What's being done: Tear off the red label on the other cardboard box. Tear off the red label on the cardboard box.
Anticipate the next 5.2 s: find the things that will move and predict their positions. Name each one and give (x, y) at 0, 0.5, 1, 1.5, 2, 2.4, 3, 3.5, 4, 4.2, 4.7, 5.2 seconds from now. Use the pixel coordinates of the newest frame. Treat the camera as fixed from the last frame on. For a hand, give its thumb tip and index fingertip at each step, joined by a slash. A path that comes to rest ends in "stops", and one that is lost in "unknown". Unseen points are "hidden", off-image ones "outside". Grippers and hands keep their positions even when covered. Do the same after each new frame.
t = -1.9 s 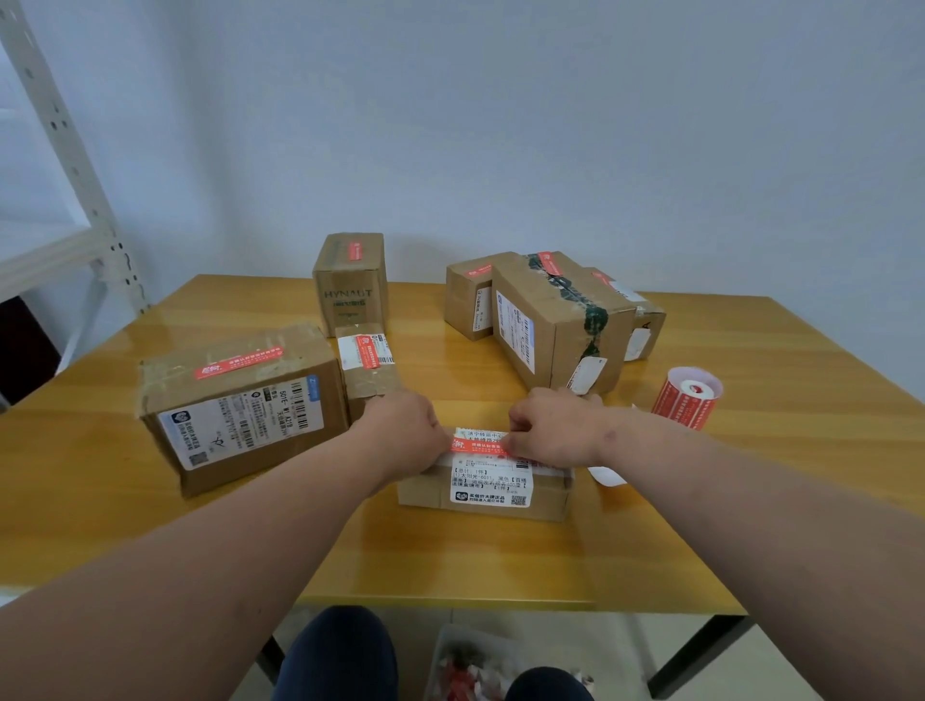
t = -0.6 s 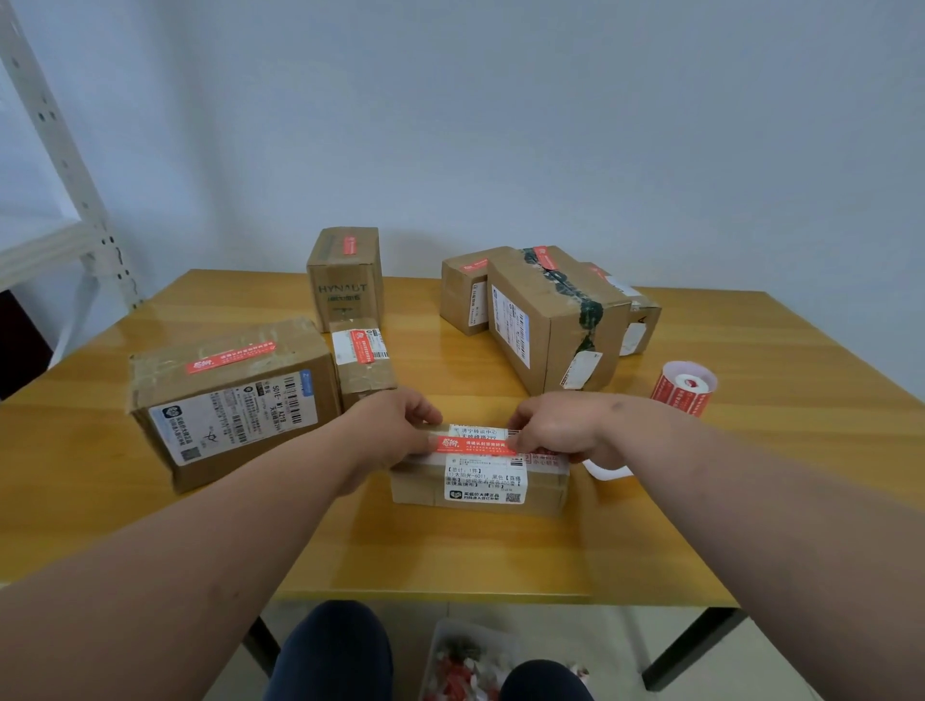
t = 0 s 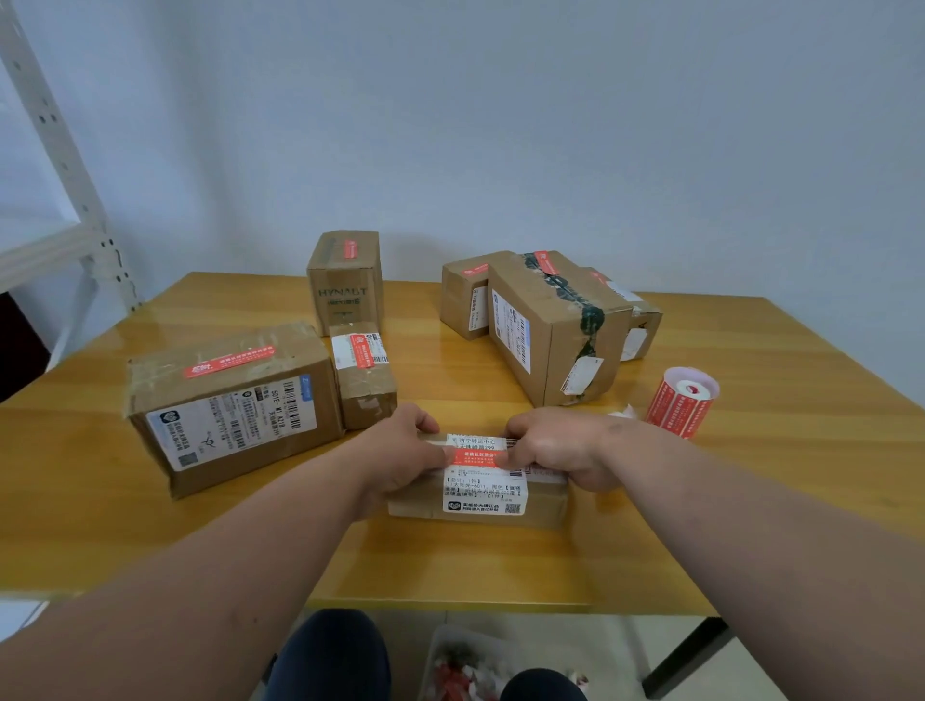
small flat cardboard box with white shipping label: (478, 483) (480, 484) (479, 484) (479, 484) (475, 423) (442, 318) (417, 255) (434, 279) stops
large cardboard box with green patterned tape: (558, 328) (558, 328) (558, 328) (558, 328) (558, 328) (558, 328) (558, 328) (555, 334) (542, 313) (521, 336) (496, 422) (500, 423)
red label sticker: (545, 262) (545, 262) (545, 262) (545, 262) (545, 262) (545, 262) (545, 262) (551, 261) (528, 238) (490, 265) (444, 357) (471, 359)
left hand: (457, 454)/(442, 435) (447, 441)/(441, 431) (449, 444)/(441, 434) (441, 447)/(442, 434) (427, 373)/(441, 362) (400, 306)/(400, 286) (419, 282)/(413, 262) (458, 312)/(449, 295) (454, 263)/(438, 247) (445, 233)/(420, 222) (452, 367)/(452, 340) (501, 361)/(476, 343)
right hand: (493, 466)/(495, 462) (496, 448)/(489, 451) (494, 463)/(484, 451) (501, 456)/(485, 449) (506, 463)/(495, 405) (429, 332)/(476, 328) (433, 258)/(433, 246) (520, 322)/(562, 263) (543, 326)/(569, 220) (561, 365)/(543, 240) (555, 425)/(489, 332) (510, 359)/(479, 325)

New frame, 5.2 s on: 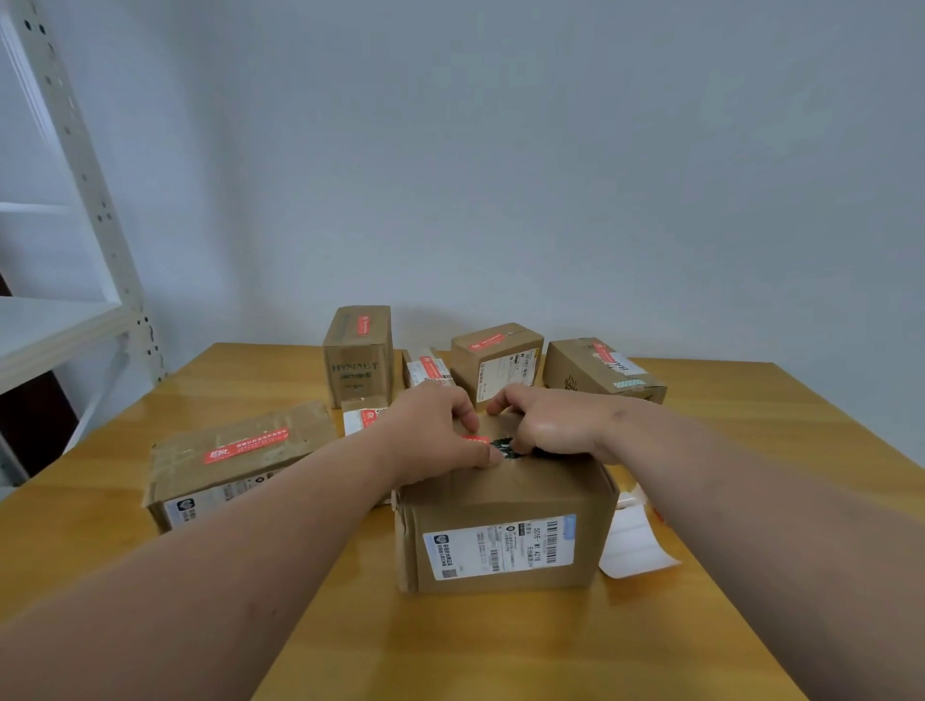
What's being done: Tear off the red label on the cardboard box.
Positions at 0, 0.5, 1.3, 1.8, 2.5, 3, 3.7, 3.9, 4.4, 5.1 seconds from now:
red label sticker: (476, 441) hidden hidden (413, 374) (498, 363) (509, 376) (516, 389) (505, 396) (506, 418) (497, 443)
left hand: (504, 449)/(480, 429) (486, 419)/(470, 433) (464, 394)/(455, 416) (401, 340)/(410, 342) (491, 335)/(490, 349) (492, 372)/(492, 374) (510, 398)/(490, 405) (477, 404)/(474, 405) (467, 418)/(462, 429) (465, 429)/(462, 437)
right hand: (513, 445)/(483, 409) (514, 448)/(485, 413) (514, 449)/(485, 413) (512, 448)/(483, 416) (496, 357)/(489, 388) (522, 386)/(520, 371) (521, 375)/(525, 368) (526, 387)/(532, 381) (536, 417)/(535, 412) (528, 434)/(523, 430)

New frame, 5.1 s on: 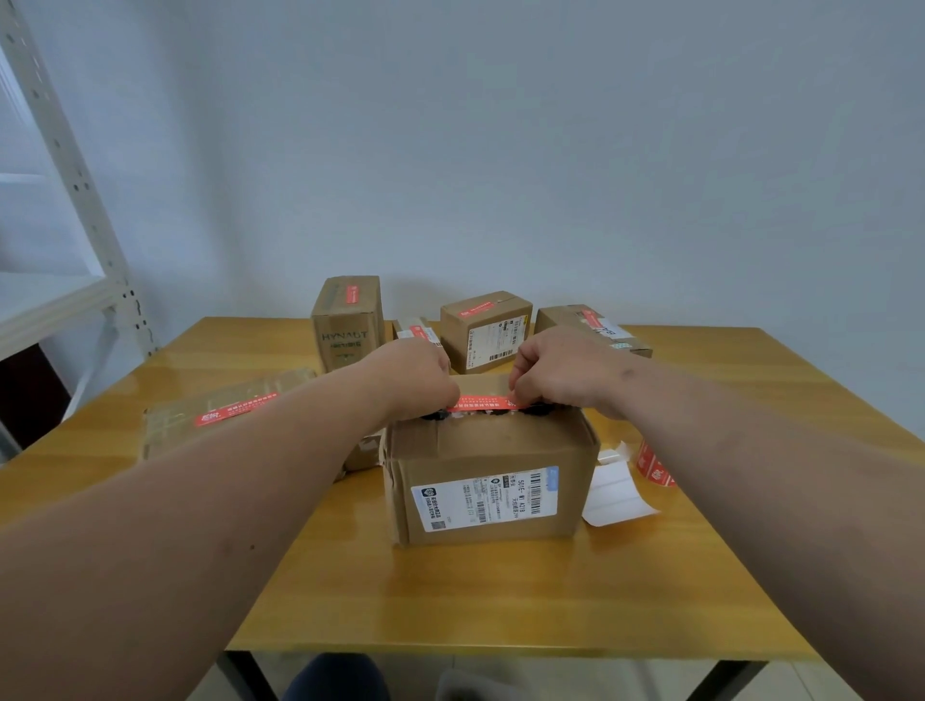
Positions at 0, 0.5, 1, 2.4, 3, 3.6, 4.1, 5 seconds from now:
left hand: (451, 387)/(448, 395) (450, 390)/(445, 395) (454, 391)/(447, 393) (480, 403)/(459, 372) (467, 396)/(456, 375) (498, 402)/(461, 374) (440, 409)/(459, 368) (481, 397)/(460, 363)
right hand: (513, 391)/(508, 388) (516, 395)/(507, 390) (514, 398)/(506, 391) (487, 415)/(506, 385) (520, 403)/(510, 387) (486, 416)/(509, 380) (532, 416)/(513, 374) (482, 410)/(511, 373)

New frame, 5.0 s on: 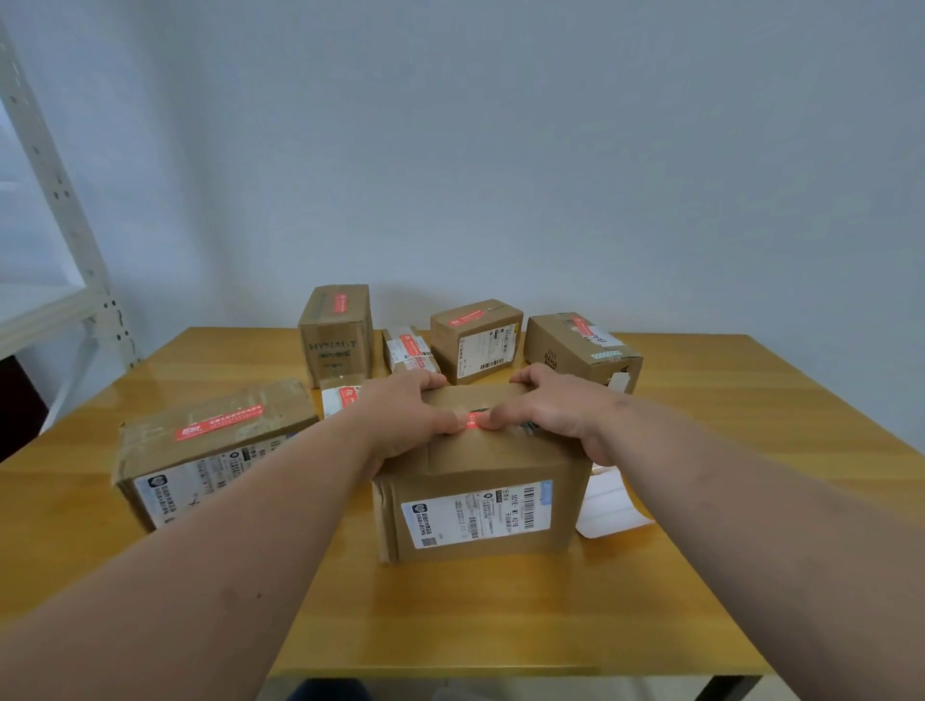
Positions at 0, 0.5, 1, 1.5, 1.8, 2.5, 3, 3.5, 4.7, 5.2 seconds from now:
large cardboard box with green patterned tape: (481, 474) (480, 473) (482, 475) (491, 443) (478, 424) (467, 467) stops
red label sticker: (476, 421) (478, 420) (480, 422) (493, 416) (482, 466) hidden hidden hidden hidden hidden
left hand: (472, 407)/(450, 372) (444, 406)/(449, 371) (427, 417)/(435, 372) (386, 347)/(402, 380) (348, 338)/(372, 374) (383, 411)/(382, 420) (394, 398)/(404, 375) (382, 413)/(395, 388) (392, 394)/(397, 388) (406, 394)/(400, 390)
right hand: (473, 420)/(502, 382) (497, 409)/(504, 381) (519, 419)/(511, 382) (539, 339)/(543, 370) (584, 315)/(577, 345) (543, 401)/(549, 416) (514, 397)/(511, 369) (465, 379)/(461, 373) stops

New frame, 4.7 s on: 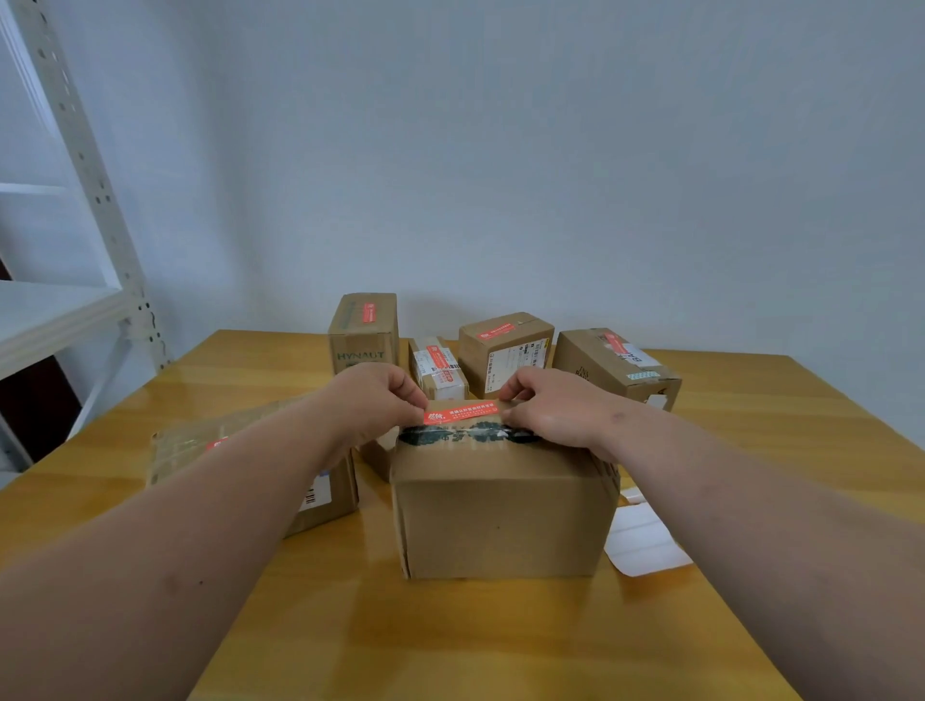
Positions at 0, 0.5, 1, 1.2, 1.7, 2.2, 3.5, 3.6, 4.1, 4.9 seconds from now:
left hand: (425, 415)/(430, 409) (439, 415)/(434, 411) (427, 419)/(434, 417) (430, 416)/(429, 416) (414, 416)/(433, 413) (404, 421)/(434, 411) (425, 400)/(435, 412) (422, 400)/(436, 411) (430, 375)/(432, 389) (425, 384)/(453, 384)
right hand: (500, 411)/(493, 397) (501, 410)/(494, 397) (502, 411)/(495, 397) (502, 411)/(495, 398) (504, 410)/(495, 397) (502, 410)/(493, 396) (503, 405)/(496, 392) (502, 405)/(495, 392) (504, 408)/(495, 396) (490, 385)/(487, 397)

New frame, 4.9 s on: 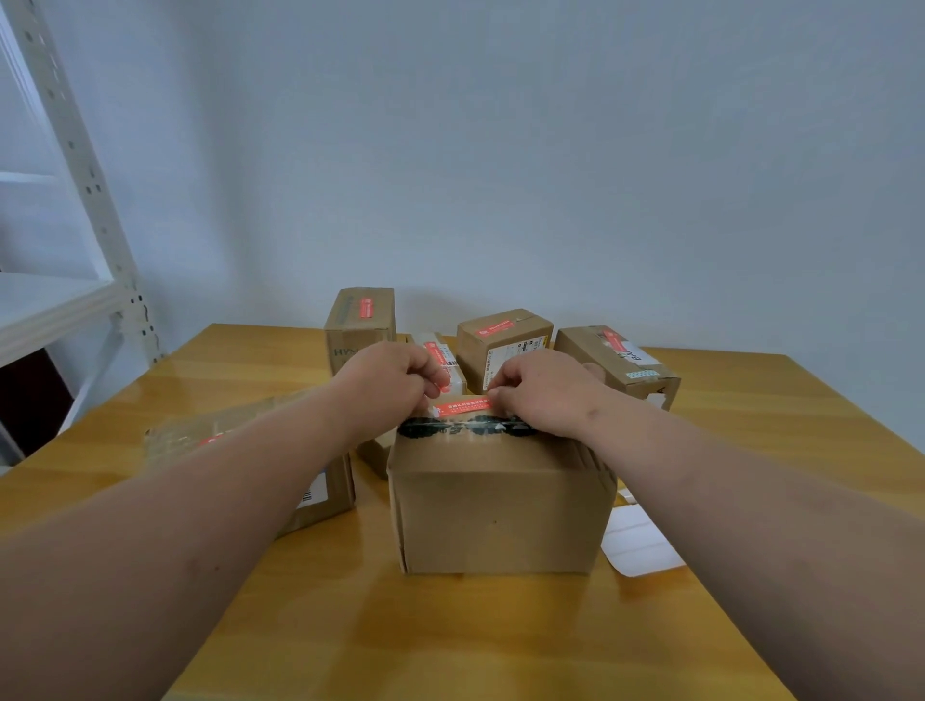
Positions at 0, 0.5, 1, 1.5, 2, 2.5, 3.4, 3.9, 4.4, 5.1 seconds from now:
red label sticker: (464, 406) (458, 408) (461, 399) (456, 396) (471, 329) (466, 377) (501, 403) (508, 441) (507, 465) (524, 566)
left hand: (423, 382)/(452, 382) (463, 421)/(447, 359) (462, 422)/(442, 360) (461, 421)/(442, 370) (458, 419)/(440, 376) (430, 385)/(429, 371) (484, 400)/(480, 384) (515, 426)/(494, 425) (501, 475)/(503, 463) (537, 588)/(511, 557)
right hand: (489, 383)/(486, 395) (492, 390)/(487, 395) (489, 370)/(484, 379) (467, 361)/(474, 375) (504, 300)/(499, 311) (487, 367)/(504, 370) (514, 399)/(523, 392) (505, 436)/(508, 410) (510, 460)/(505, 444) (527, 556)/(520, 544)

